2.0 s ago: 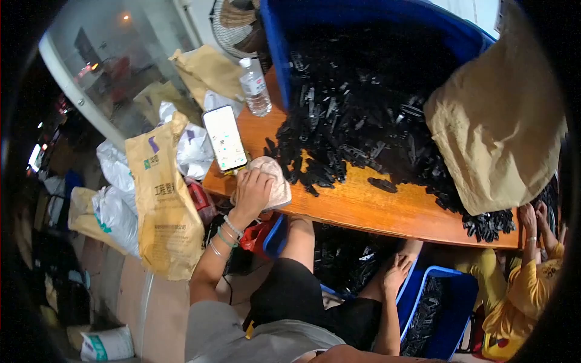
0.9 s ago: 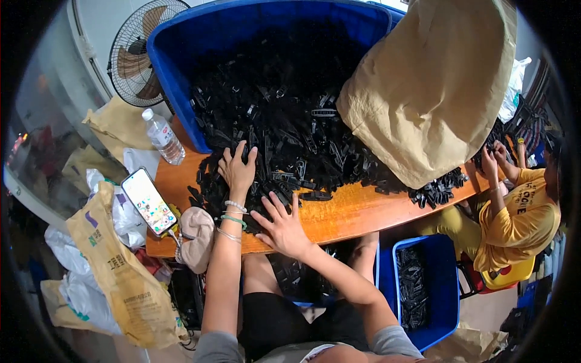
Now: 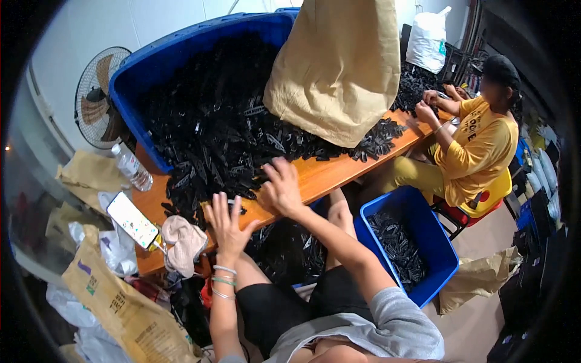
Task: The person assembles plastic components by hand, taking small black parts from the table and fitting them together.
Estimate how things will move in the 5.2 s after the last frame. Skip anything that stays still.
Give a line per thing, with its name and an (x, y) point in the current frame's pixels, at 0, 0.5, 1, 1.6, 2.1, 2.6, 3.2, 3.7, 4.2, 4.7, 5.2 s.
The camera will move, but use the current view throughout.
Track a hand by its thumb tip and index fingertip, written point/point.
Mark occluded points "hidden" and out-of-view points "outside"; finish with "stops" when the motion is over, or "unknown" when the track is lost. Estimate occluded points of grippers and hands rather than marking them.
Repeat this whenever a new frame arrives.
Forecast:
left hand: (256, 220)/(236, 194) (301, 203)/(292, 179) (325, 196)/(305, 162) (318, 188)/(317, 162) (301, 218)/(307, 188) (302, 234)/(310, 196) (280, 223)/(286, 176) (276, 227)/(281, 175) (303, 215)/(308, 180) (301, 193)/(298, 179) (265, 206)/(264, 200)
right hand: (265, 183)/(265, 164) (282, 154)/(284, 143) (327, 161)/(330, 147) (322, 159)/(325, 147) (342, 217)/(340, 216) (319, 242)/(321, 242) (353, 242)/(356, 240) (365, 231)/(370, 227) (319, 235)/(318, 234) (332, 183)/(340, 173) (267, 202)/(261, 191)

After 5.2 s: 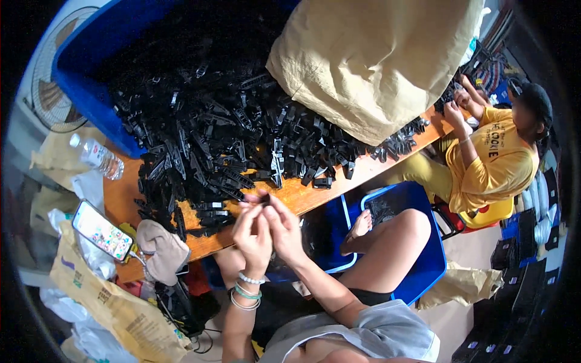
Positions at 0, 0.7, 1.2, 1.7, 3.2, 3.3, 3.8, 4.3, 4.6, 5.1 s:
long black plastic clip body: hidden hidden (272, 210) (276, 214) (301, 220) hidden hidden hidden hidden hidden
small black plastic cap: (265, 200) (298, 195) (290, 205) (290, 213) (305, 218) hidden hidden hidden hidden hidden
small black plastic cap: (322, 182) (322, 182) (322, 182) (322, 182) (322, 182) (322, 182) (318, 186) (315, 184) (319, 189) (300, 209)
left hand: (261, 211)/(261, 204) (270, 178)/(277, 166) (265, 215)/(263, 207) (268, 220)/(266, 210) (306, 226)/(300, 217) (289, 183)/(280, 180) (278, 209)/(272, 203) (277, 213)/(274, 206) unknown
right hand: (264, 207)/(257, 190) (294, 202)/(300, 190) (292, 211)/(293, 197) (293, 219)/(291, 206) (337, 188)/(339, 177) (334, 187)/(337, 176) (314, 192)/(320, 175) (317, 190)/(317, 176) (315, 196)/(318, 182) (304, 215)/(304, 202)

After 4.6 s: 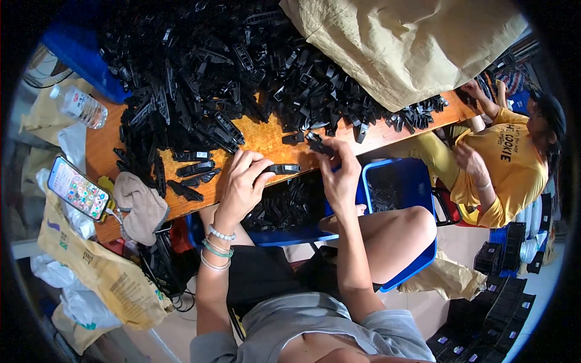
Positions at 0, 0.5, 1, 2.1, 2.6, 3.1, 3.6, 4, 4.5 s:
long black plastic clip body: (280, 169) (280, 171) (281, 202) hidden hidden hidden hidden hidden hidden
small black plastic cap: (323, 150) (298, 170) (288, 199) hidden hidden hidden hidden hidden hidden
long black plastic clip body: (184, 191) (184, 191) (184, 191) (252, 181) (252, 189) hidden hidden hidden hidden
small black plastic cap: (313, 139) (313, 139) (313, 139) (272, 173) (262, 189) hidden hidden hidden hidden
long black plastic clip body: (201, 178) (201, 178) (201, 178) (201, 178) (201, 178) (233, 173) (238, 169) (245, 174) (261, 182)
small black plastic cap: (292, 139) (292, 139) (292, 139) (292, 139) (292, 139) (288, 148) (284, 157) (283, 154) (274, 180)
right hand: (316, 156)/(322, 141) (301, 177)/(303, 163) (312, 174)/(313, 158) (271, 179)/(270, 159) (268, 200)/(267, 182) (292, 152)/(288, 144) (284, 163)/(289, 141) (288, 164)/(291, 147) (283, 188)/(276, 174)

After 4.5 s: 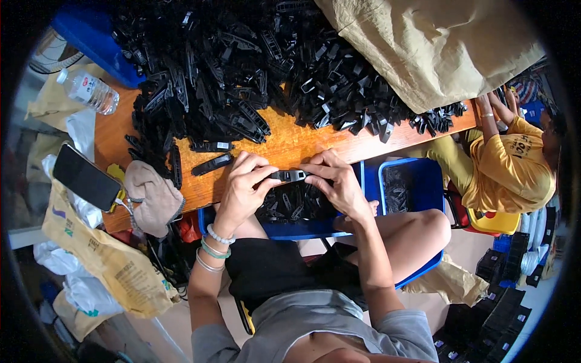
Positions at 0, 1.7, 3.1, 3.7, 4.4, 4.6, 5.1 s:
long black plastic clip body: (212, 164) (280, 169) (278, 173) hidden hidden hidden hidden
small black plastic cap: hidden (309, 139) (289, 172) hidden hidden hidden hidden
long black plastic clip body: (212, 146) (212, 146) (212, 146) (217, 166) (263, 177) hidden hidden
small black plastic cap: hidden hidden (301, 140) (293, 148) (274, 175) hidden hidden
left hand: (276, 181)/(273, 170) (273, 173)/(270, 163) (281, 184)/(276, 170) (239, 168)/(228, 161) (264, 186)/(260, 173) (255, 173)/(240, 151) (236, 158)/(232, 147)
right hand: (305, 183)/(299, 168) (309, 150)/(315, 139) (294, 182)/(291, 165) (288, 153)/(291, 140) (282, 182)/(277, 168) (296, 179)/(296, 163) (317, 143)/(317, 130)

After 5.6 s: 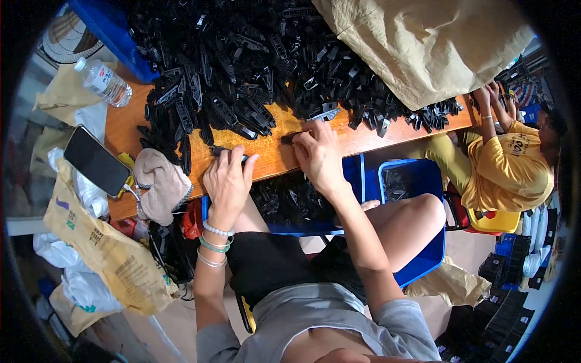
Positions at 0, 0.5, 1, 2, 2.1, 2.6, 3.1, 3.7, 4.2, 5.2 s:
long black plastic clip body: (230, 154) (262, 166) (272, 164) hidden hidden hidden hidden hidden hidden hidden
small black plastic cap: (290, 139) (293, 136) (291, 162) hidden hidden hidden hidden hidden hidden hidden
small black plastic cap: hidden (323, 129) (323, 129) (316, 134) (317, 137) (294, 155) (291, 155) hidden hidden hidden
long black plastic clip body: hidden hidden hidden hidden hidden hidden hidden (254, 118) (261, 146) (284, 151)
small black plastic cap: hidden hidden hidden hidden hidden hidden hidden hidden (325, 119) (298, 154)
left hand: (254, 156)/(240, 149) (251, 174)/(243, 160) (262, 171)/(260, 161) (269, 155)/(271, 145) (277, 158)/(275, 144) (268, 159)/(267, 144) (271, 159)/(270, 146) (244, 115)/(248, 102) (264, 166)/(262, 157) (274, 156)/(272, 145)
right hand: (296, 143)/(298, 137) (285, 147)/(286, 126) (291, 169)/(289, 154) (324, 139)/(325, 131) (320, 145)/(322, 137) (299, 155)/(293, 148) (293, 164)/(293, 151) (339, 110)/(337, 97) (321, 121)/(320, 110) (303, 160)/(304, 147)

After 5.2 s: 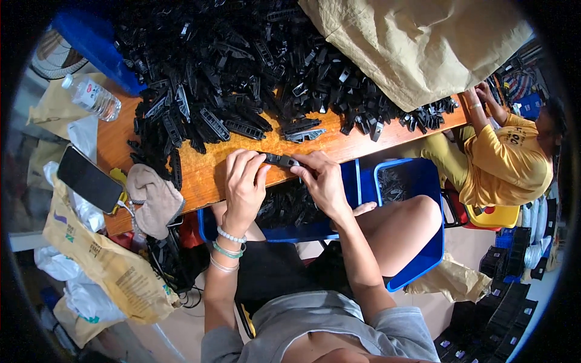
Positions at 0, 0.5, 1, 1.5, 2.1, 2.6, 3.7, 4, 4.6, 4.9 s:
long black plastic clip body: (304, 135) (304, 135) (312, 142) (287, 162) (288, 163) (290, 164) (290, 164) (288, 166) hidden hidden
small black plastic cap: hidden hidden hidden hidden hidden (327, 128) (307, 162) (297, 166) hidden hidden
long black plastic clip body: (300, 126) (300, 126) (300, 126) (300, 126) (300, 126) (300, 126) (300, 126) (300, 126) (298, 147) (287, 161)
small black plastic cap: hidden hidden hidden hidden hidden hidden (337, 126) (337, 126) (335, 126) (330, 142)
left hand: (265, 166)/(262, 155) (265, 165)/(265, 158) (301, 150)/(302, 143) (283, 168)/(278, 157) (282, 168)/(278, 158) (281, 169)/(278, 159) (281, 169)/(278, 159) (287, 171)/(284, 159) (283, 155)/(284, 141) (293, 171)/(289, 156)
right hand: (295, 168)/(295, 154) (294, 178)/(291, 163) (345, 122)/(353, 115) (335, 118)/(351, 105) (339, 131)/(340, 113) (329, 136)/(327, 126) (306, 170)/(306, 156) (300, 171)/(298, 158) (332, 133)/(333, 120) (330, 150)/(335, 136)

